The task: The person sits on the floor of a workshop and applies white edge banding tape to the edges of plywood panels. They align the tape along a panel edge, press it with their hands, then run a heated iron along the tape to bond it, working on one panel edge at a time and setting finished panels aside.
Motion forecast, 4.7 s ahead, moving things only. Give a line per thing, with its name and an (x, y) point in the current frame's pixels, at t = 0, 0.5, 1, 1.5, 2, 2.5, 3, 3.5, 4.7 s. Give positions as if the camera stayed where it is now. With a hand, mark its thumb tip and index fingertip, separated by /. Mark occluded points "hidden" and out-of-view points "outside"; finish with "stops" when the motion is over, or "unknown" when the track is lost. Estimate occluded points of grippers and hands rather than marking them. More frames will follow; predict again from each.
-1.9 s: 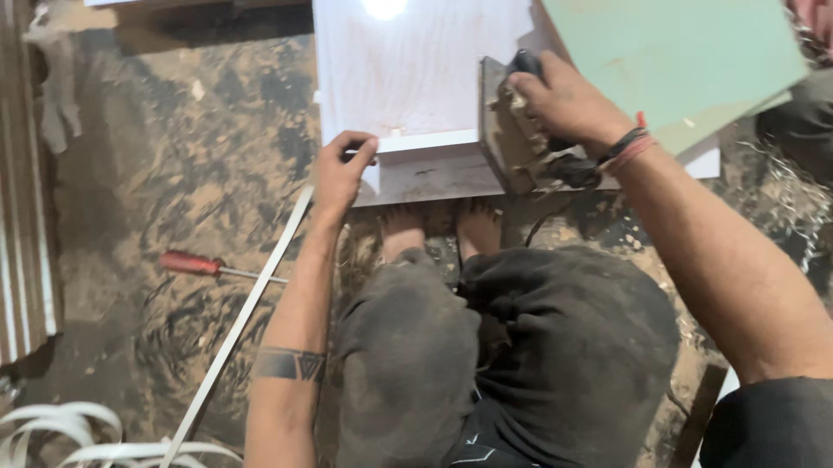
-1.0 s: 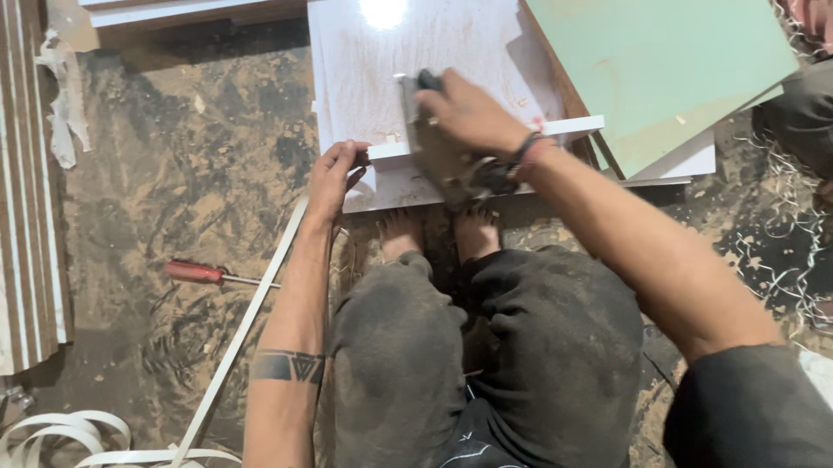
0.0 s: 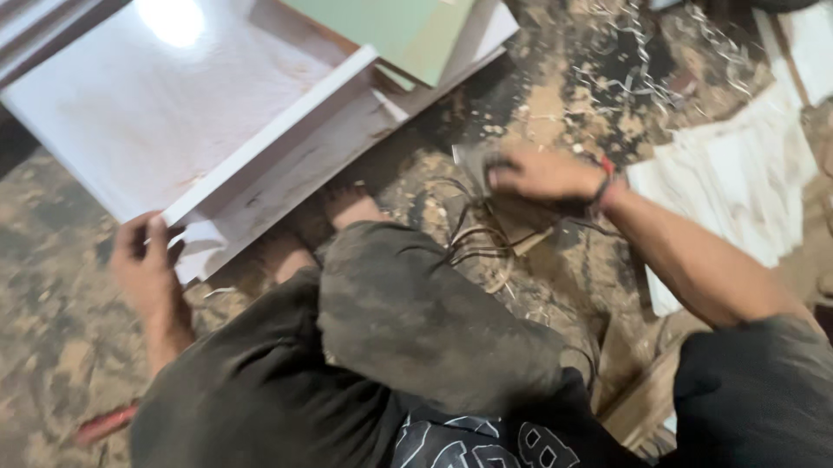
small white laminated plywood panel: (276, 153) (264, 152) (277, 149) (298, 142) (289, 151) (288, 141) (315, 120) (302, 128) (288, 136)
long white edge banding tape: (198, 247) (179, 317) (203, 240) (156, 349) (205, 233) (180, 260) (154, 288) stops
left hand: (158, 219)/(159, 217) (150, 220)/(151, 215) (157, 220)/(159, 216) (177, 212)/(193, 210) (176, 220)/(174, 208) (228, 199)/(187, 165) (220, 211)/(191, 191) (294, 163)/(274, 98) (229, 192)/(203, 160)
right hand: (494, 178)/(493, 162) (517, 197)/(518, 189) (450, 114)/(456, 106) (261, 87)/(237, 36) (253, 96)/(255, 74) (292, 81)/(286, 59) (232, 209)/(184, 164) (338, 121)/(296, 65) (338, 124)/(296, 58)

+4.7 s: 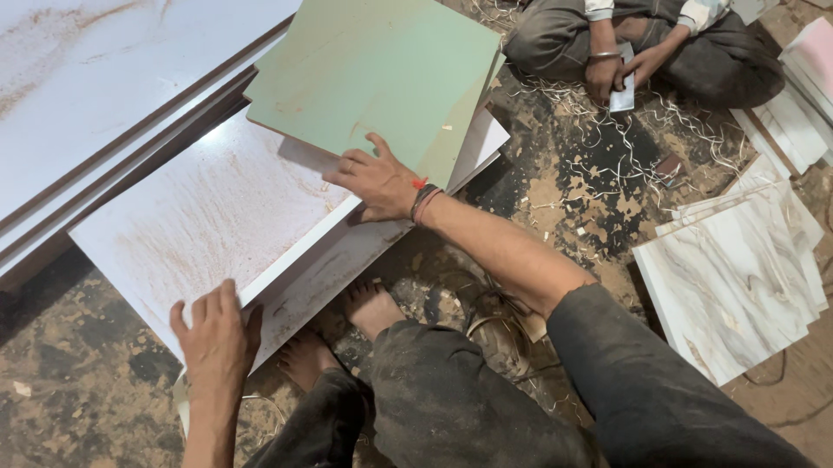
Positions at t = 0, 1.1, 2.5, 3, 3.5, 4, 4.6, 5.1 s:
small white laminated plywood panel: (312, 247) (314, 263) (312, 251) (329, 242) (317, 248) (265, 261) (303, 213) (291, 202)
long white edge banding tape: (184, 409) hidden (182, 411) (180, 412) (175, 436) outside (227, 400) (256, 347)
left hand: (258, 302)/(237, 276) (241, 326)/(219, 301) (312, 277)/(283, 226) (254, 320)/(227, 300) (253, 317)/(225, 283) (183, 311)/(113, 287) (250, 235)/(229, 212) (228, 220)/(209, 205)
right hand: (357, 231)/(320, 181) (592, 179)/(597, 172) (328, 192)/(319, 170) (221, 316)/(190, 274) (348, 178)/(332, 147) (316, 244)/(295, 215) (332, 202)/(327, 166) (362, 183)/(362, 134)

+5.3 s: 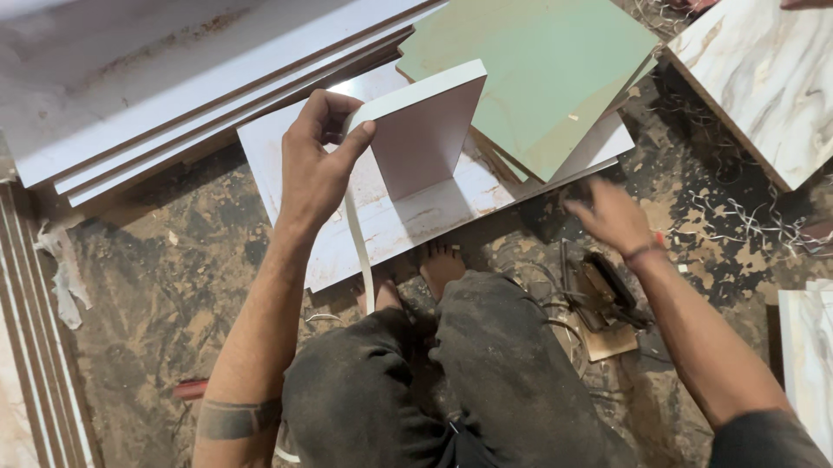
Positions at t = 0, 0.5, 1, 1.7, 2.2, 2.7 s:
metal clothes iron with black handle: (594, 289) (577, 279) (523, 99) (418, 96) (386, 107) (373, 114)
small white laminated plywood panel: (422, 133) (422, 135) (423, 136) (404, 156) stops
long white edge banding tape: (361, 247) (344, 270) (345, 278) (337, 286) (338, 276) (343, 297)
right hand: (565, 203)/(587, 190) (568, 236)/(578, 246) outside outside outside/(426, 10) outside/(415, 12)

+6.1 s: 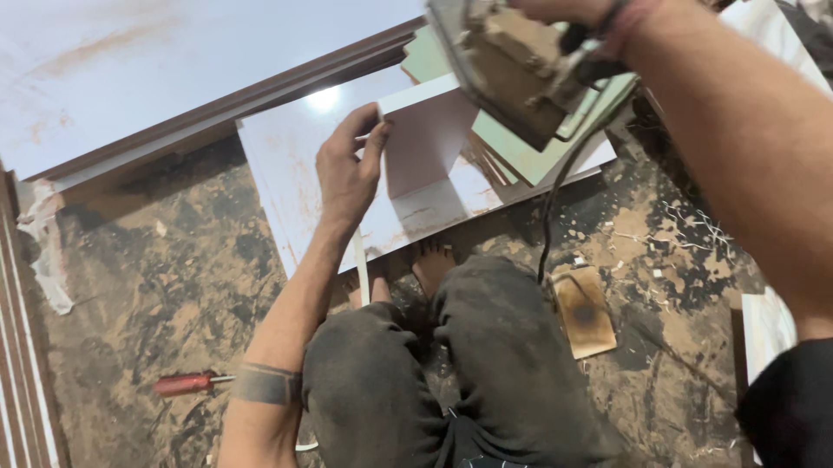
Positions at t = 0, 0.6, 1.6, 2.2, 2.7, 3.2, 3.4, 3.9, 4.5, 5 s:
metal clothes iron with black handle: (510, 68) outside (578, 281) (578, 281) (578, 281) (578, 281) (578, 281) (578, 281) (578, 281) (580, 290)
small white laminated plywood panel: (424, 137) (408, 125) (432, 131) (431, 154) (440, 154) (461, 148) (447, 156) (454, 156) (393, 189) (387, 202)
long white edge banding tape: (362, 266) (370, 222) (368, 259) (360, 274) (360, 276) (362, 273) (361, 273) (363, 266) (285, 337) (290, 331)
left hand: (384, 128)/(378, 109) (358, 115)/(360, 109) (380, 128)/(378, 107) (396, 135)/(391, 125) (408, 141)/(405, 127) (422, 144)/(418, 125) (414, 146)/(411, 134) (410, 156)/(404, 130) (312, 220)/(309, 206) (308, 232)/(304, 222)
right hand: outside/(523, 3) (636, 400)/(658, 415) (453, 47)/(468, 58) (311, 101)/(310, 59) (332, 105)/(334, 69) (442, 71)/(437, 67) (356, 87)/(373, 78) (426, 141)/(395, 89) (476, 155)/(473, 135) (453, 171)/(453, 158)

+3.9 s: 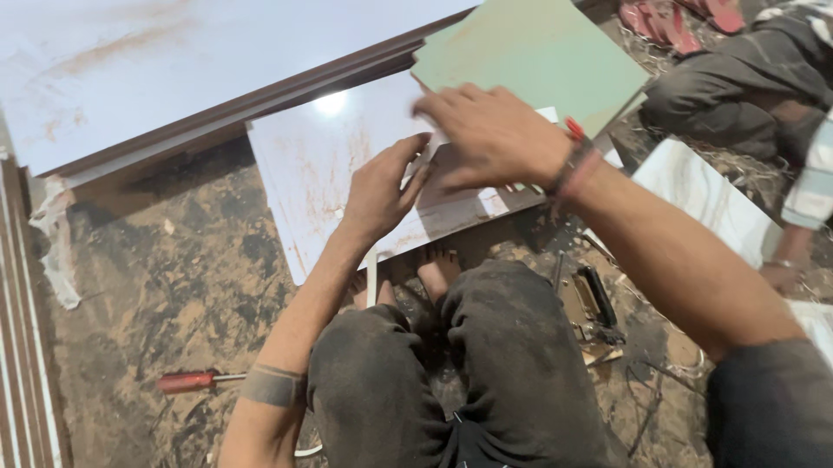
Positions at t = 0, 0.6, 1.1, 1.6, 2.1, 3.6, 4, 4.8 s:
metal clothes iron with black handle: (588, 303) (588, 303) (587, 308) (586, 312) (586, 314) (477, 173) (505, 162) (396, 202)
small white laminated plywood panel: (469, 175) (403, 201) (396, 212) (428, 198) (436, 195) (442, 197) (450, 193) (366, 227)
long white edge banding tape: (372, 279) (292, 345) (296, 337) (285, 272) (290, 279) (288, 297) (289, 301) (301, 362)
left hand: (424, 172)/(419, 146) (323, 230)/(320, 215) (317, 239)/(313, 229) (408, 208)/(410, 198) (414, 207)/(414, 197) (413, 208)/(410, 201) (415, 206)/(411, 200) (332, 241)/(332, 240)
right hand: (442, 161)/(414, 108) (487, 168)/(485, 148) (464, 183)/(464, 170) (470, 180)/(471, 165) (583, 273)/(600, 281) (468, 126)/(481, 128) (499, 106)/(516, 114) (382, 161)/(402, 161)

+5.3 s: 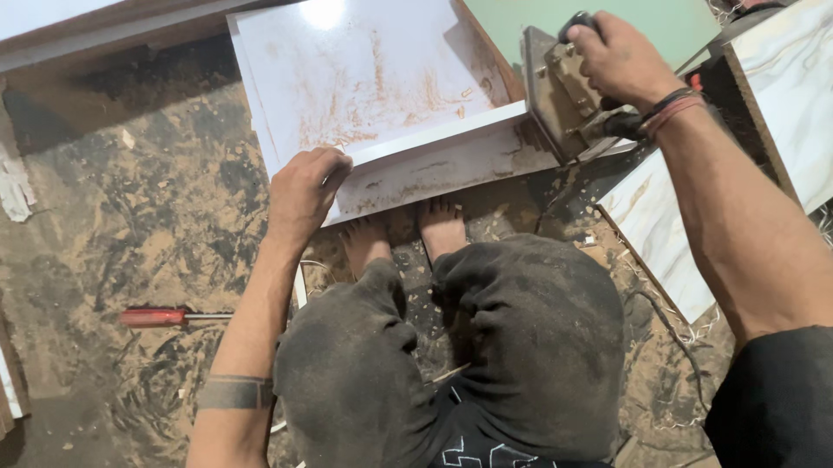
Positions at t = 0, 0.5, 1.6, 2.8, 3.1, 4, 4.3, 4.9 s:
metal clothes iron with black handle: (565, 96) (421, 138) (346, 156) (345, 153) (344, 152) (346, 155) (400, 135) (514, 106)
small white laminated plywood panel: (449, 143) (384, 160) (428, 145) (428, 145) (428, 145) (428, 145) (365, 161) (444, 144)
long white edge banding tape: (301, 286) (300, 298) (285, 302) (284, 344) (218, 347) stops
left hand: (349, 169)/(346, 166) (349, 170)/(344, 161) (314, 167)/(317, 170) (314, 160)/(308, 160) (300, 182)/(301, 184) (295, 196)/(285, 171) (330, 184)/(314, 152) (365, 155)/(357, 139)
right hand: (569, 35)/(575, 45) (401, 81)/(421, 89) (309, 103)/(333, 116) (313, 104)/(338, 112) (312, 104)/(339, 111) (311, 110)/(340, 116) (376, 87)/(397, 94) (513, 52)/(524, 60)

